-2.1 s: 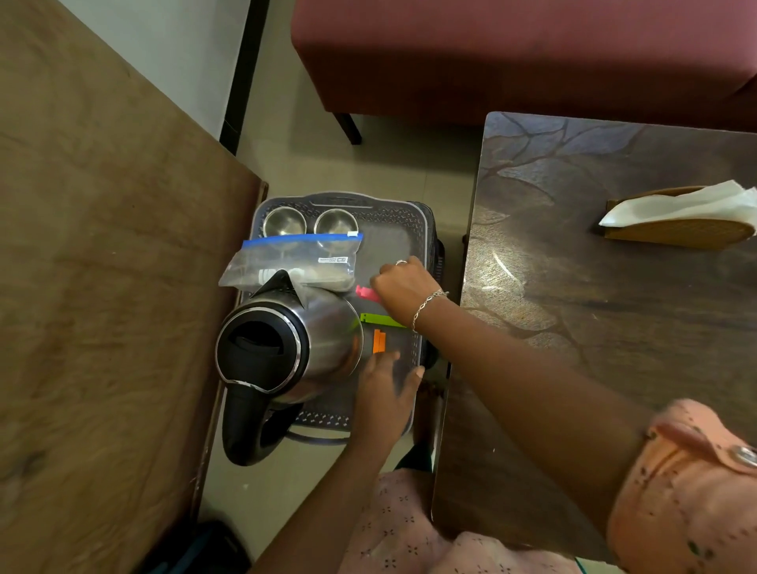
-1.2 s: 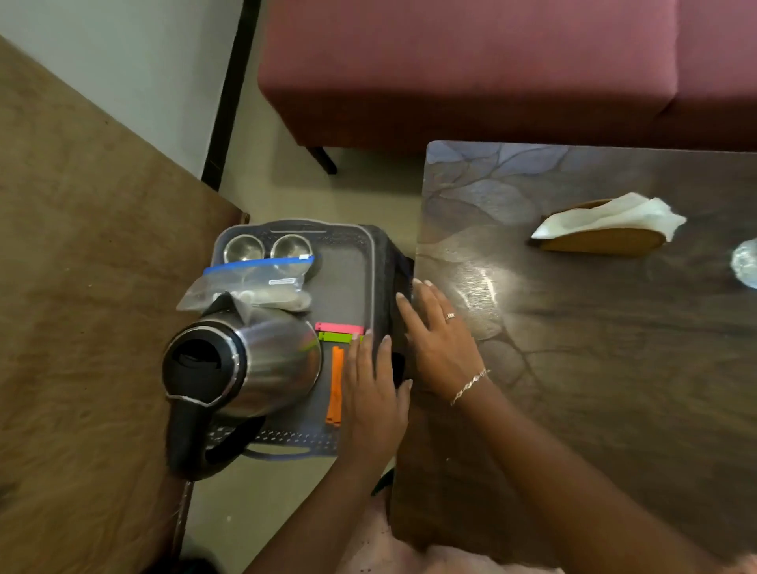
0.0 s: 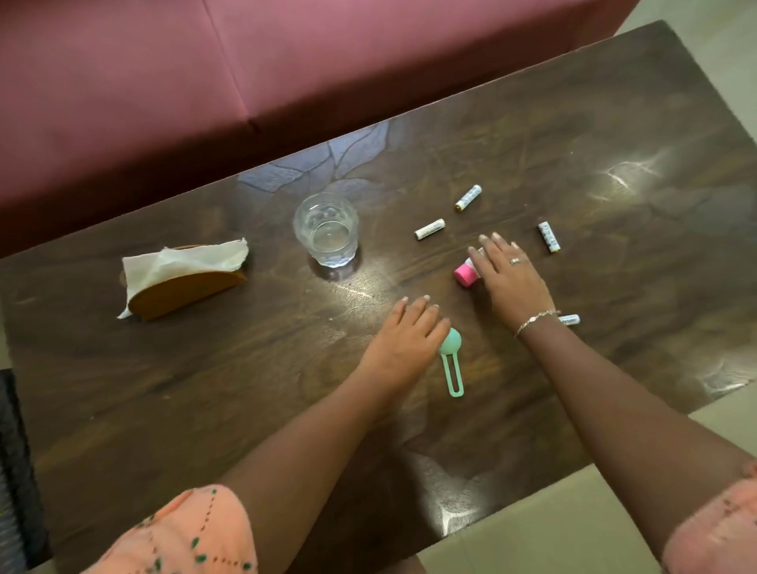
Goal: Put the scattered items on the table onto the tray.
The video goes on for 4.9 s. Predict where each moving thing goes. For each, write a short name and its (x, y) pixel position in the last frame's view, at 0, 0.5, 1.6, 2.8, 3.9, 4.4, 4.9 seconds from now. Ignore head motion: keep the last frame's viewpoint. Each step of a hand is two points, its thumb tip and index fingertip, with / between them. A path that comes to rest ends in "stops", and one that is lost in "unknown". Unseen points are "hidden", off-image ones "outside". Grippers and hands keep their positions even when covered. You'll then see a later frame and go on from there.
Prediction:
mint green scoop: (452, 355) (448, 373) outside outside outside stops
small bottle with pink cap: (472, 270) (476, 274) outside outside hidden outside outside
left hand: (419, 356)/(435, 331) (417, 367)/(426, 360) outside outside outside outside (255, 408)/(254, 364)
right hand: (496, 275)/(483, 257) (479, 286)/(480, 264) (6, 495)/(7, 458) outside outside outside (381, 379)/(397, 352)

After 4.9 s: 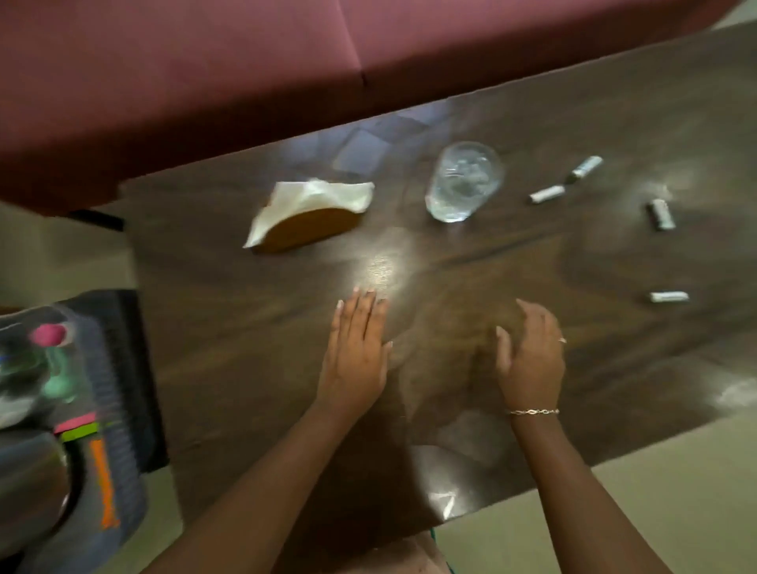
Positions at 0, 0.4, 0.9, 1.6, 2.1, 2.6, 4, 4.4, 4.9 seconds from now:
white battery: (546, 194) (546, 194) (554, 212) (218, 400) (106, 464) (126, 470) (114, 477) stops
white battery: (668, 296) (668, 296) (656, 315) (405, 363) (160, 426) (91, 440) (127, 472) hidden hidden
left hand: (397, 339)/(392, 300) (543, 256)/(549, 238) (541, 207)/(541, 202) (213, 408)/(204, 386) (109, 461)/(113, 449) (116, 470)/(124, 459) (116, 486)/(124, 479) (121, 449)/(124, 442) (383, 350)/(381, 324)
right hand: (521, 325)/(534, 303) (680, 329)/(671, 298) (660, 311)/(660, 315) (398, 358)/(397, 343) (162, 418)/(152, 404) (82, 434)/(80, 425) (79, 420)/(66, 418) (215, 383)/(199, 361) (414, 322)/(414, 291)

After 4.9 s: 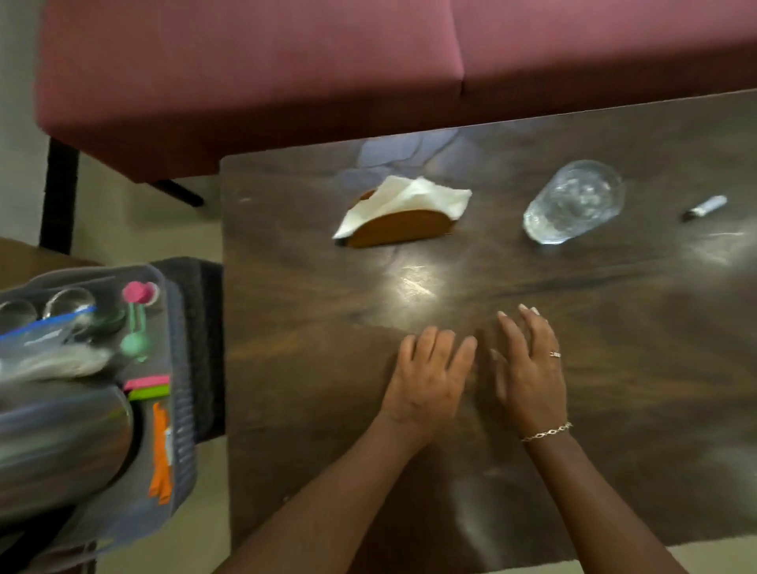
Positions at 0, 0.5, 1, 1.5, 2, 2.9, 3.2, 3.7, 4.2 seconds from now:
white battery: (706, 207) (706, 207) (715, 205) (650, 280) (479, 305) (126, 356) (159, 327) (176, 329) (124, 333)
white battery: outside outside outside outside (615, 365) (256, 335) (218, 337) (206, 334) (119, 323)
left hand: (462, 368)/(466, 339) (624, 294)/(640, 269) (713, 253)/(715, 205) (626, 283)/(632, 287) (490, 364)/(516, 343) (128, 361)/(115, 337) (159, 334)/(153, 318) (165, 336)/(170, 325) (115, 339)/(123, 327)
right hand: (498, 343)/(503, 310) (728, 309)/outside (709, 306)/outside (714, 309)/outside (622, 372)/(611, 344) (259, 344)/(251, 317) (227, 346)/(214, 321) (206, 343)/(199, 316) (129, 327)/(123, 310)

